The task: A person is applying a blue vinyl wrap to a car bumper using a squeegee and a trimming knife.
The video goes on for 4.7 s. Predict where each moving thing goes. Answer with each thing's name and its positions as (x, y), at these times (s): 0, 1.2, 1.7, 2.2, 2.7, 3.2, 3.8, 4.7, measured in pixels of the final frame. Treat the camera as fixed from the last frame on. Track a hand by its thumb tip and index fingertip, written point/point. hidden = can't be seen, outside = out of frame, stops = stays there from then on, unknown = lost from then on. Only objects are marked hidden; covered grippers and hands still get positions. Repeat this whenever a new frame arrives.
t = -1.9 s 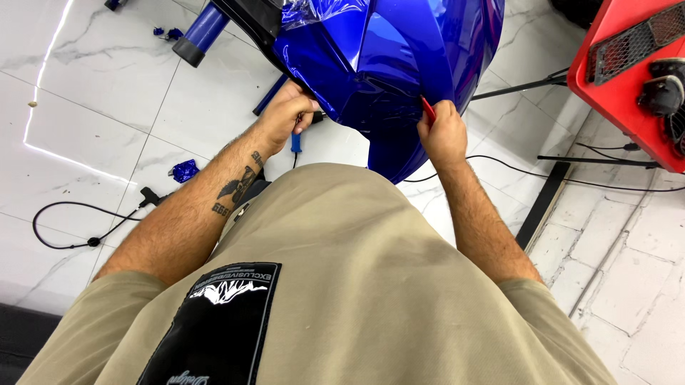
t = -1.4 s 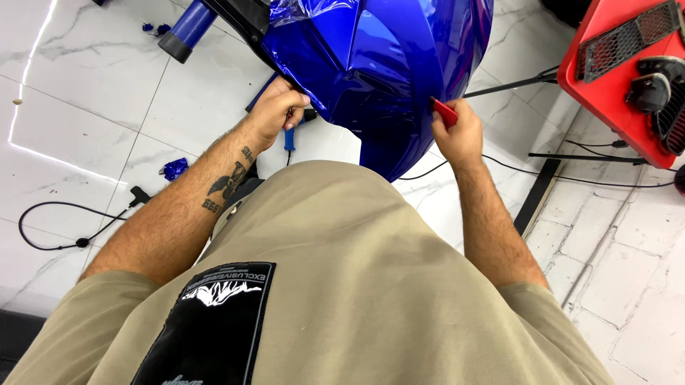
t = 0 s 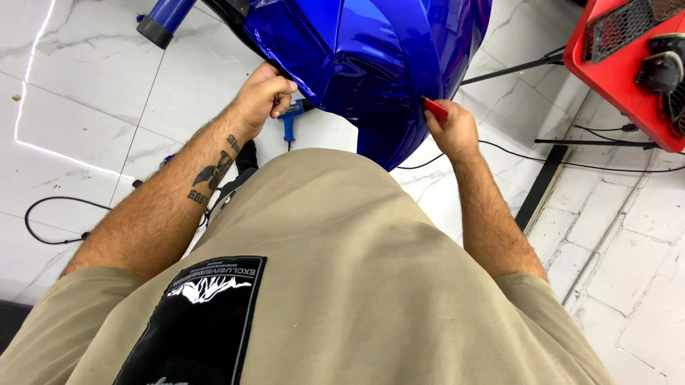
red squeegee: (435, 109) (424, 130) (427, 117) (420, 109) (431, 120) (422, 121) (416, 130) (418, 131)
right hand: (429, 114)/(429, 113) (423, 138)/(427, 132) (424, 122)/(424, 117) (416, 112)/(421, 105) (424, 123)/(430, 118) (419, 125)/(420, 120) (417, 135)/(417, 130) (415, 135)/(416, 129)

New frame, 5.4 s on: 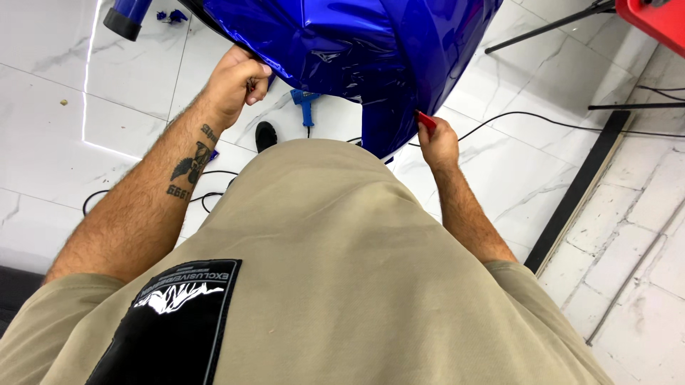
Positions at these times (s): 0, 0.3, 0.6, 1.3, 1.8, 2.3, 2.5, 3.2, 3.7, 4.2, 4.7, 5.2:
red squeegee: (425, 121) (421, 134) (428, 145) (412, 145) (388, 165) (417, 148) (410, 151) (390, 192) (406, 198) (389, 178) stops
left hand: (268, 72)/(271, 71) (267, 72)/(282, 66) (266, 75)/(282, 63) (262, 75)/(260, 70) (255, 71)/(253, 70) (276, 96)/(281, 92) (258, 98)/(261, 101) (324, 144)/(326, 142) (385, 151)/(377, 145) (391, 150)/(378, 148) (379, 153)/(367, 154) (373, 152)/(364, 152)
right hand: (421, 124)/(424, 119) (416, 136)/(418, 136) (420, 146)/(422, 144) (406, 146)/(410, 143) (385, 164)/(386, 163) (412, 144)/(417, 140) (404, 147)/(409, 143) (386, 194)/(394, 187) (403, 205)/(407, 194) (390, 190)/(401, 153) (387, 186)/(398, 149) (386, 186)/(397, 148)

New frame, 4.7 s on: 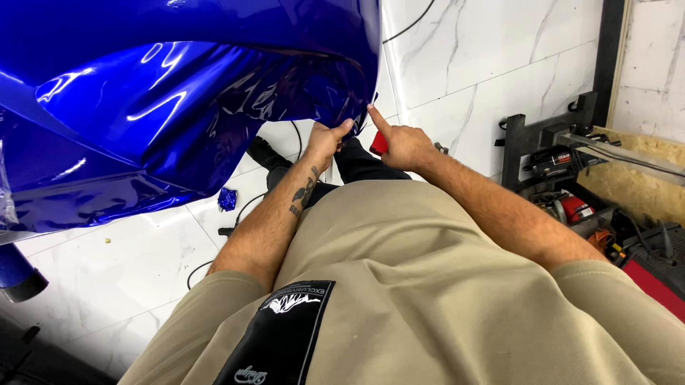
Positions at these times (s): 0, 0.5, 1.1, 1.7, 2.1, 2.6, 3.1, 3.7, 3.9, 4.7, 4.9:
red squeegee: (379, 143) (377, 145) (392, 125) (385, 111) (387, 114) (384, 116) (374, 125) (385, 107) (379, 106) (413, 160) (436, 189)
left hand: (355, 120)/(345, 130) (349, 119)/(341, 124) (355, 124)/(347, 130) (350, 120)/(343, 129) (349, 119)/(343, 125) (348, 122)/(345, 123) (346, 121)/(344, 122) (344, 116)/(336, 123) (344, 116)/(331, 124) (333, 118)/(330, 120) (297, 143)/(300, 155)
right hand: (386, 156)/(370, 107) (385, 158)/(368, 108) (390, 131)/(394, 121) (381, 114)/(389, 106) (382, 117)/(391, 109) (379, 119)/(388, 110) (371, 133)/(379, 124) (383, 110)/(385, 103) (376, 109)/(378, 106) (410, 167)/(416, 157) (430, 190)/(440, 180)

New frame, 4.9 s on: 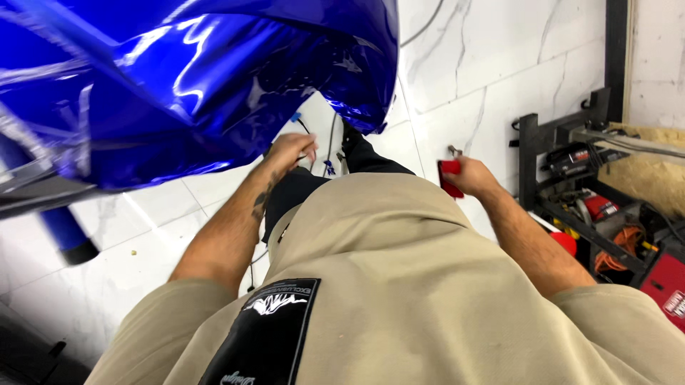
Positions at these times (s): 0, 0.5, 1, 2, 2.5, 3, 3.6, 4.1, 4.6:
red squeegee: (449, 178) (421, 159) (391, 130) (400, 131) (397, 137) (426, 108) (422, 71) stops
black trimming knife: hidden hidden hidden hidden hidden (132, 265) (101, 265) (78, 375) outside
left hand: (313, 135)/(316, 147) (206, 187)/(225, 211) (183, 244)/(189, 261) (198, 222)/(203, 245) (179, 220)/(188, 245) (135, 253)/(154, 253) (76, 263)/(112, 264) (31, 355)/(72, 339) outside
right hand: (444, 178)/(453, 169) (418, 156)/(420, 142) (398, 117)/(397, 103) (379, 92)/(388, 97) (376, 99)/(386, 105) (393, 68)/(399, 71) (385, 32)/(405, 32) stops

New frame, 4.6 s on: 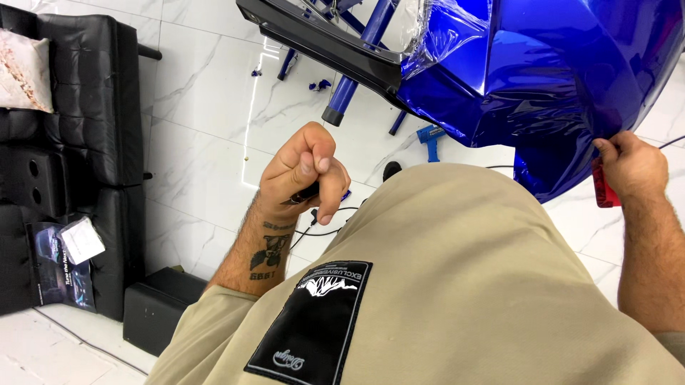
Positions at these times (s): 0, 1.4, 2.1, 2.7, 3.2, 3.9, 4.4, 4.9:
red squeegee: (604, 185) hidden (634, 162) (619, 204) (597, 225) (624, 225) (543, 274) (522, 255)
black trimming knife: (305, 194) (337, 123) (344, 120) (372, 164) (426, 162) (438, 158) (391, 110) (358, 77)
left hand: (311, 158)/(322, 170) (340, 94)/(332, 124) (341, 90)/(340, 123) (377, 164)/(372, 146) (425, 168)/(436, 152) (428, 165)/(447, 152) unknown
right hand: (596, 140)/(609, 150) (602, 116)/(622, 128) (611, 109)/(632, 123) (620, 157)/(624, 165) (631, 198)/(628, 204) (611, 217)/(616, 224) (539, 274)/(539, 280) (520, 254)/(523, 255)

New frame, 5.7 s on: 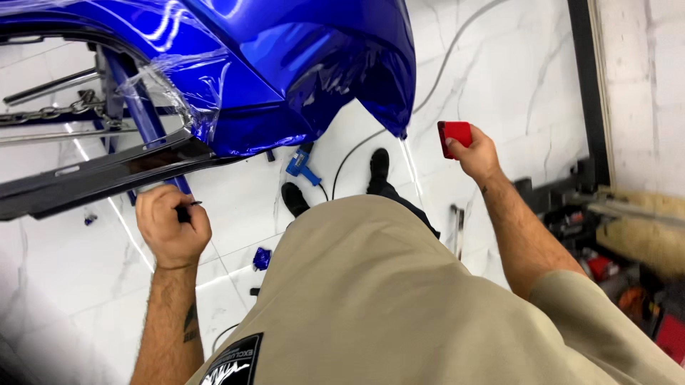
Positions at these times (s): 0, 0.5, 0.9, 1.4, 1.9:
red squeegee: (455, 138) (480, 139) (448, 64) outside (430, 15)
black trimming knife: (185, 211) (158, 249) (240, 215) (309, 186) (292, 197)
left hand: (186, 197)/(187, 203) (160, 224)/(163, 252) (299, 172)/(291, 171) (317, 176)/(312, 175) (302, 199)/(301, 201)
right hand: (445, 144)/(452, 134) (479, 143)/(480, 138) (442, 66)/(438, 58) outside (420, 17)/(422, 5)

